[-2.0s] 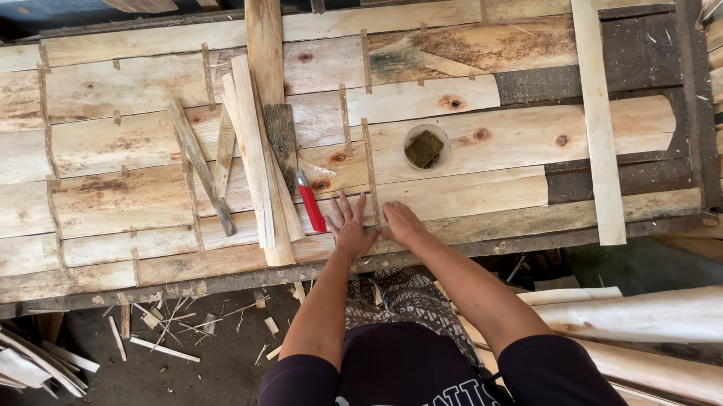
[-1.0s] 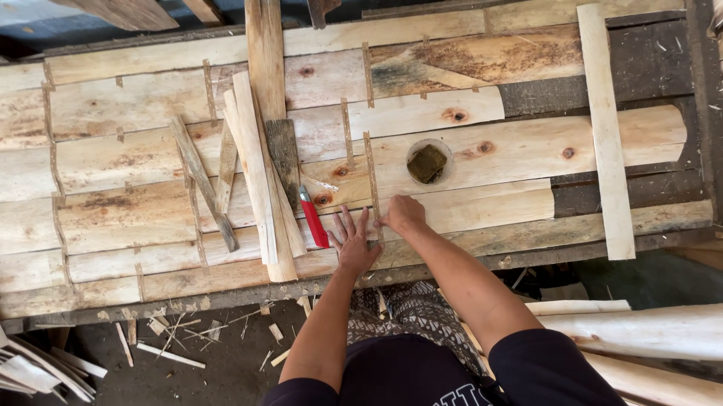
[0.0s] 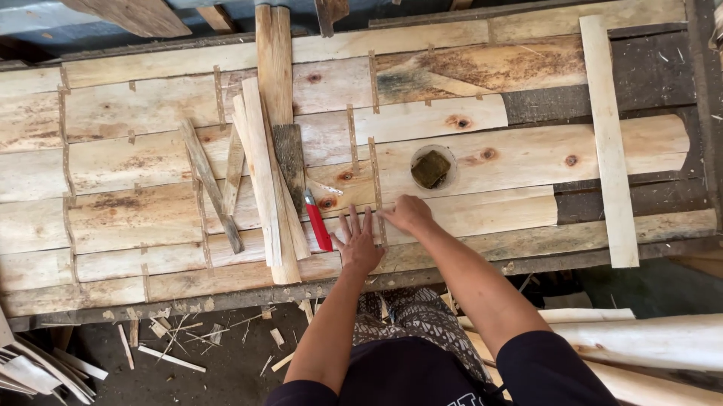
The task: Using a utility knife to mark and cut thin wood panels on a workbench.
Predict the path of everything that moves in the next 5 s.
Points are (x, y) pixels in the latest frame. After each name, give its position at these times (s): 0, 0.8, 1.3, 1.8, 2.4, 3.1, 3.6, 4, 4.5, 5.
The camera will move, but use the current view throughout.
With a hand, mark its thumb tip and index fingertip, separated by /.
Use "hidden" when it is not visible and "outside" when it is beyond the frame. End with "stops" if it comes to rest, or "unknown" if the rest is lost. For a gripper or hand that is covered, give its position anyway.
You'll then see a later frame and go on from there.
red utility knife: (317, 222) (317, 222) (317, 222) (317, 222) (317, 222) (317, 222) (317, 222) (317, 222) (312, 227) (295, 207)
bunch of pale veneer strips: (261, 173) (261, 173) (261, 173) (261, 173) (261, 173) (261, 173) (261, 173) (261, 173) (261, 173) (250, 161)
left hand: (386, 254)/(367, 207) (384, 254)/(365, 207) (385, 255)/(366, 208) (382, 253)/(364, 207) (382, 255)/(364, 208) (384, 250)/(365, 213) (382, 263)/(370, 232) (376, 253)/(365, 233) (356, 255)/(331, 233) (322, 230)/(303, 208)
right hand: (377, 217)/(399, 218) (376, 203)/(401, 214) (373, 209)/(398, 214) (371, 206)/(401, 206) (369, 198)/(398, 209) (392, 206)/(398, 207) (394, 220)/(395, 219) (397, 236)/(399, 232) (393, 245)/(401, 243) (384, 232)/(387, 221)

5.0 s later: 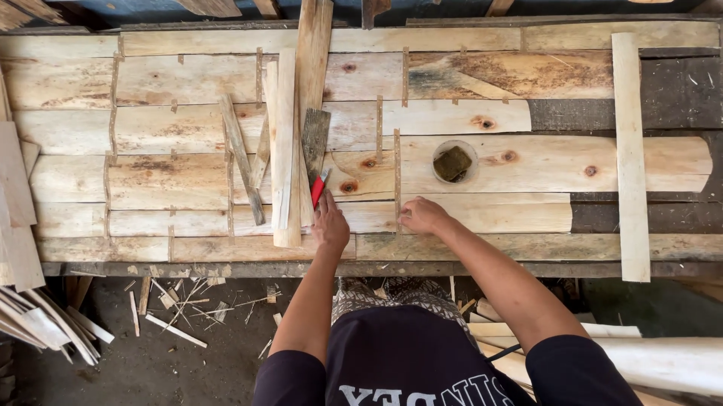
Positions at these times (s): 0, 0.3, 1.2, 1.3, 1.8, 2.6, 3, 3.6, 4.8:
red utility knife: (319, 188) (297, 188) (299, 198) stops
short strip of brown paper tape: (347, 174) (347, 174) (340, 182) (341, 181) (346, 181) (425, 179) (449, 168) (465, 159) (456, 162)
short dark wood piece: (314, 142) (302, 141) (296, 145) stops
bunch of pale veneer strips: (282, 141) (269, 136) (261, 136) stops
left hand: (341, 212)/(326, 190) (322, 200)/(308, 180) (344, 201)/(342, 192) (349, 193)/(347, 188) (365, 188)/(349, 193) (425, 188)/(424, 188) (443, 181)/(440, 183) (454, 168)/(452, 168) (452, 173)/(445, 168)
right hand: (400, 222)/(404, 213) (401, 217)/(407, 214) (352, 193)/(357, 182) (354, 197)/(360, 187) (388, 209)/(391, 200) (429, 184)/(428, 184) (448, 175)/(449, 178) (463, 167)/(488, 162) (451, 170)/(481, 160)

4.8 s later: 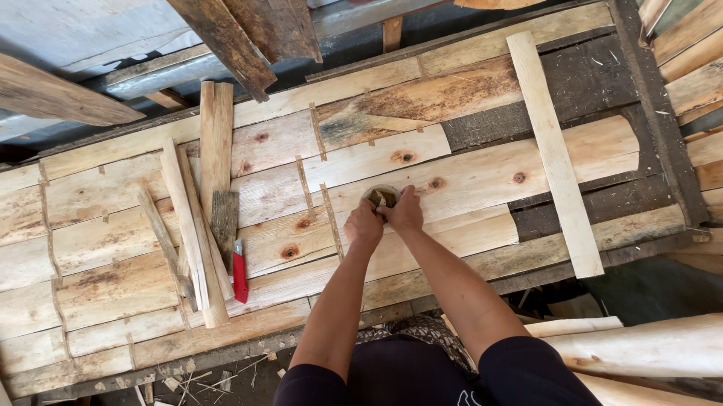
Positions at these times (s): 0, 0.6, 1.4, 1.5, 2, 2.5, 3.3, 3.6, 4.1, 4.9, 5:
short strip of brown paper tape: (382, 201) (375, 227) (326, 268) (317, 273) (294, 303) (305, 289) (300, 295) stops
left hand: (378, 214)/(371, 210) (371, 244)/(364, 234) (313, 273)/(321, 268) (302, 279)/(310, 274) (272, 299)/(279, 295) (290, 319)/(292, 314) (300, 323)/(298, 318) stops
right hand: (377, 210)/(404, 193) (376, 209)/(403, 193) (337, 268)/(337, 262) (330, 277)/(332, 271) (306, 302)/(310, 297) (307, 299)/(314, 296) (305, 301)/(312, 297) (304, 301)/(312, 298) (305, 301)/(311, 296) (295, 279)/(299, 274) (294, 278)/(299, 274)

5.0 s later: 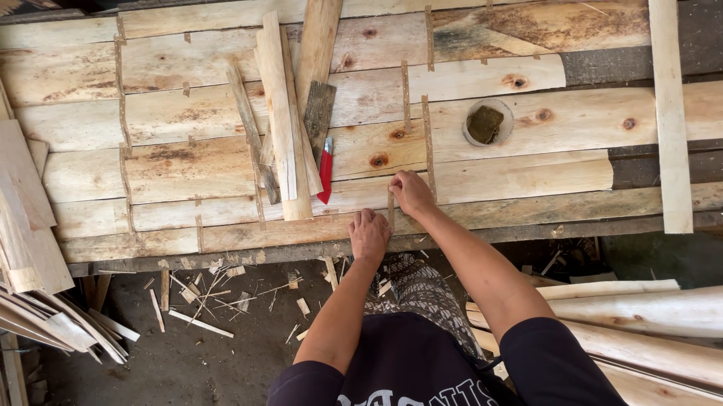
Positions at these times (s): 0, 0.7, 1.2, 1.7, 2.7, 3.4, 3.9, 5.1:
left hand: (391, 232)/(385, 225) (390, 233)/(383, 224) (389, 232)/(383, 219) (388, 231)/(386, 207) (391, 230)/(383, 204) (392, 230)/(379, 191) stops
right hand: (390, 187)/(395, 185) (386, 184)/(390, 184) (385, 183)/(389, 183) (385, 183)/(389, 182) (394, 175)/(401, 177) (387, 203)/(403, 195) (389, 217)/(403, 194) (385, 213)/(401, 193)

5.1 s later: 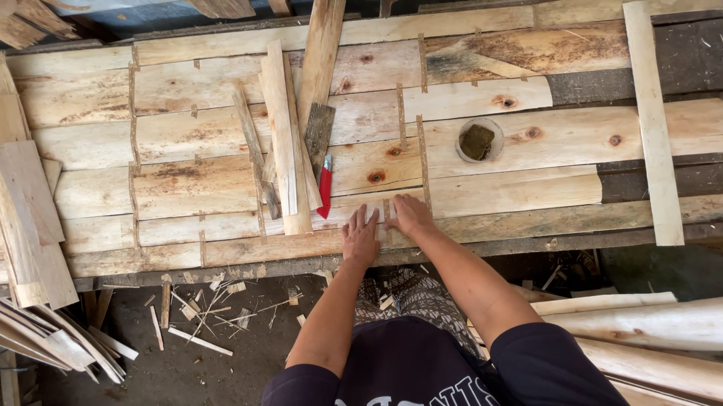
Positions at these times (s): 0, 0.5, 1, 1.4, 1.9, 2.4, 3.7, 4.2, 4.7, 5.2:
left hand: (378, 246)/(376, 209) (378, 246)/(376, 208) (378, 246)/(375, 209) (376, 246)/(376, 210) (377, 246)/(377, 211) (377, 243)/(385, 222) stops
right hand: (384, 227)/(399, 208) (384, 226)/(399, 213) (394, 222)/(399, 211) (392, 219)/(400, 211) (389, 213)/(398, 208) (385, 204)/(387, 198) (386, 217)/(386, 211) (388, 211)/(385, 205) (389, 216)/(386, 210) (388, 215)/(391, 212)

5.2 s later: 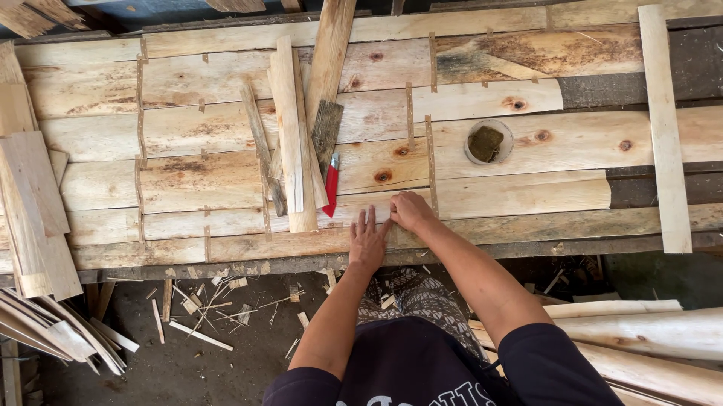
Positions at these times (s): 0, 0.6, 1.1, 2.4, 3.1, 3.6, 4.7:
short strip of brown paper tape: (393, 217) (393, 215) (409, 193) (410, 230) (439, 233) (450, 235) (476, 162)
left hand: (383, 243)/(391, 217) (384, 243)/(390, 216) (383, 241)/(393, 212) (410, 236)/(405, 234) (438, 242)/(432, 242) (448, 245)/(442, 246) (454, 196)/(450, 185)
right hand: (393, 215)/(396, 212) (391, 213)/(396, 213) (402, 197)/(406, 191) (420, 235)/(411, 233) (447, 234)/(444, 230) (456, 232)/(457, 229) (482, 161)/(485, 160)

